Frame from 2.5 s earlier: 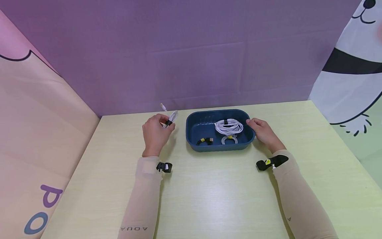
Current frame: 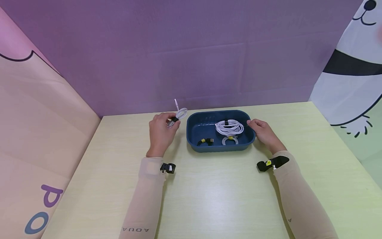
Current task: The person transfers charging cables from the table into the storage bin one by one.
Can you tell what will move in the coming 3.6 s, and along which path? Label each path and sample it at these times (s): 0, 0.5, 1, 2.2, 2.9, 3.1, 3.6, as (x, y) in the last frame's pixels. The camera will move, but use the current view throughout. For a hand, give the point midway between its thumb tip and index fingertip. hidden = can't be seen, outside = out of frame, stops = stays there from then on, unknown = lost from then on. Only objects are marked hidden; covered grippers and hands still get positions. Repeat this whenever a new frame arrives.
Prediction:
small coiled white cable with black strap: (176, 118) (178, 118) (181, 118) (187, 119) (192, 120) (193, 121) (196, 122)
left hand: (173, 118) (175, 118) (177, 118) (184, 119) (188, 120) (189, 120) (191, 121)

